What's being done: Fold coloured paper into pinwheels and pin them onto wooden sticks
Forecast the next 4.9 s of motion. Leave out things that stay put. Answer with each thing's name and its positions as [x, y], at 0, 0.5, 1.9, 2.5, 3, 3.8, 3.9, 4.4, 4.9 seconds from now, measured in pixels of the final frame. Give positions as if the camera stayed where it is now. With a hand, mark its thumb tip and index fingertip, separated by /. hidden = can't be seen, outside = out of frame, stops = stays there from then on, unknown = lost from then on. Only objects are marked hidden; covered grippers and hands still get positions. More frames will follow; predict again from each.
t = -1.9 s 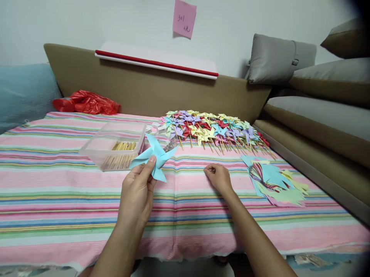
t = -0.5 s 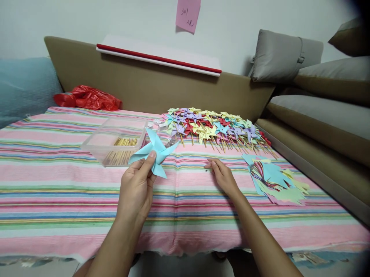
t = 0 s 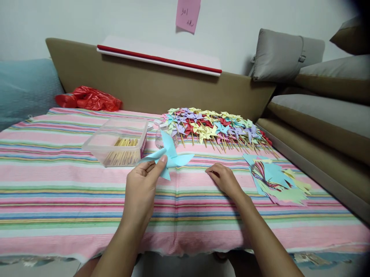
light blue paper pinwheel: [168, 158] [191, 163] [200, 169] [202, 170] stops
left hand: [169, 156]/[166, 155] [194, 167]/[192, 168] [202, 172]/[200, 180] [206, 177]/[205, 176] [206, 178]/[204, 180] [203, 179]/[206, 171] stops
right hand: [209, 172]/[206, 174] [204, 173]/[204, 174] [204, 176]/[204, 177] [207, 178]/[206, 180] [208, 178]/[207, 182] [207, 176]/[206, 176] [206, 175]/[205, 176] [205, 175]/[204, 176] [205, 174]/[208, 164]

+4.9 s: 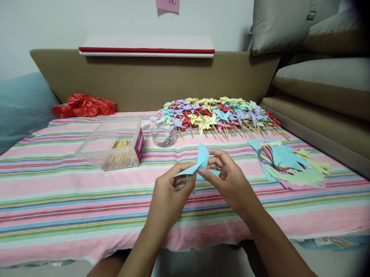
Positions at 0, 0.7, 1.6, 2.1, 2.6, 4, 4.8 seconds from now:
light blue paper pinwheel: [199, 165] [196, 170] [201, 180] [201, 189] [200, 187] [218, 133] [218, 134]
left hand: [198, 174]/[199, 164] [194, 176]/[192, 170] [193, 184]/[196, 171] [184, 186]/[195, 180] [184, 187]/[197, 183] [123, 156]/[118, 157] [173, 154]/[174, 174]
right hand: [199, 168]/[203, 157] [201, 171]/[202, 172] [213, 179]/[206, 177] [215, 187]/[203, 186] [212, 185]/[204, 180] [216, 136]/[214, 138] [218, 130]/[211, 133]

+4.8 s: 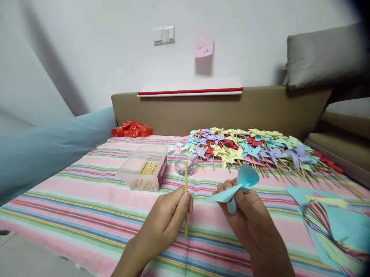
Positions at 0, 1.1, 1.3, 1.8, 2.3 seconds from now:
light blue paper pinwheel: [237, 189] [207, 230] [206, 230] [207, 223] [199, 190]
wooden stick: [186, 200] hidden hidden [212, 207] hidden
right hand: [236, 186]/[231, 184] [219, 224]/[209, 219] [217, 222]/[209, 219] [216, 214]/[212, 214] [202, 191]/[205, 180]

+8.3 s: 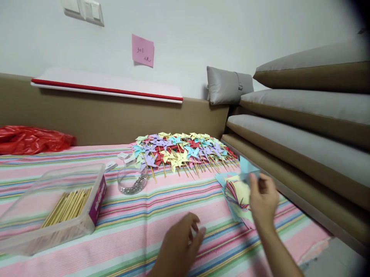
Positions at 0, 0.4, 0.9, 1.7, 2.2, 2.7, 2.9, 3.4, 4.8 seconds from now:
light blue pre-cut paper sheet: [250, 171] [175, 196] [165, 208] [155, 194] [153, 198] [163, 210] [164, 213] [167, 200] [143, 201]
left hand: [203, 230]/[202, 228] [162, 202]/[167, 196] [161, 206]/[164, 199] [155, 206]/[155, 197] [156, 207]/[155, 202] [164, 214]/[160, 198] [165, 215]/[160, 198] [162, 208]/[167, 202] [142, 203]/[144, 204]
right hand: [249, 175]/[249, 175] [184, 185]/[183, 187] [172, 197]/[171, 192] [164, 205]/[164, 206] [161, 209]/[162, 212] [166, 210]/[161, 211] [164, 209]/[162, 211] [169, 197]/[167, 197] [159, 210]/[169, 189]

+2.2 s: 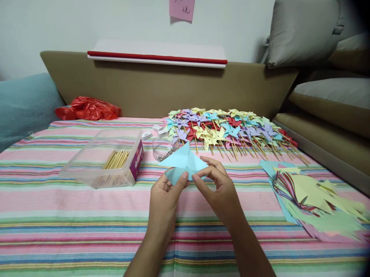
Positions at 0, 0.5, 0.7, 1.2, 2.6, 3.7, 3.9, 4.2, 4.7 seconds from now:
light blue pre-cut paper sheet: [185, 164] [197, 179] [197, 182] [201, 169] [175, 165] [190, 165] [191, 166] [192, 168] [194, 177]
left hand: [189, 173]/[187, 168] [198, 182]/[192, 167] [199, 184]/[191, 167] [197, 175]/[201, 172] [175, 166]/[176, 168] [191, 173]/[188, 179] [193, 174]/[189, 179] [190, 174]/[182, 188] [191, 180]/[190, 179]
right hand: [194, 177]/[195, 180] [202, 178]/[194, 179] [198, 177]/[194, 180] [204, 166]/[202, 167] [192, 177]/[204, 159] [194, 172]/[195, 176] [193, 172]/[198, 177] [195, 173]/[219, 160] [192, 179]/[190, 176]

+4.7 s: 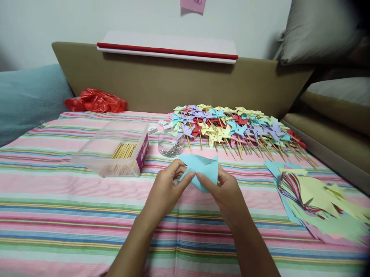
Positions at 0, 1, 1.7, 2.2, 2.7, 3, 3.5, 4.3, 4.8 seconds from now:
light blue pre-cut paper sheet: [199, 171] [207, 161] [181, 159] [185, 158] [195, 163] [197, 163] [200, 172] [211, 165] [208, 167]
left hand: [196, 173]/[194, 172] [201, 169]/[198, 162] [179, 158]/[178, 161] [186, 161]/[183, 164] [195, 165]/[190, 171] [199, 166]/[191, 175] [201, 174]/[195, 182] [191, 165]/[195, 152] [197, 172]/[199, 160]
right hand: [197, 172]/[195, 169] [206, 162]/[205, 162] [200, 168]/[218, 150] [193, 171]/[192, 172] [197, 167]/[199, 171] [197, 166]/[201, 170] [203, 174]/[199, 168] [210, 166]/[206, 165] [209, 167]/[205, 167]

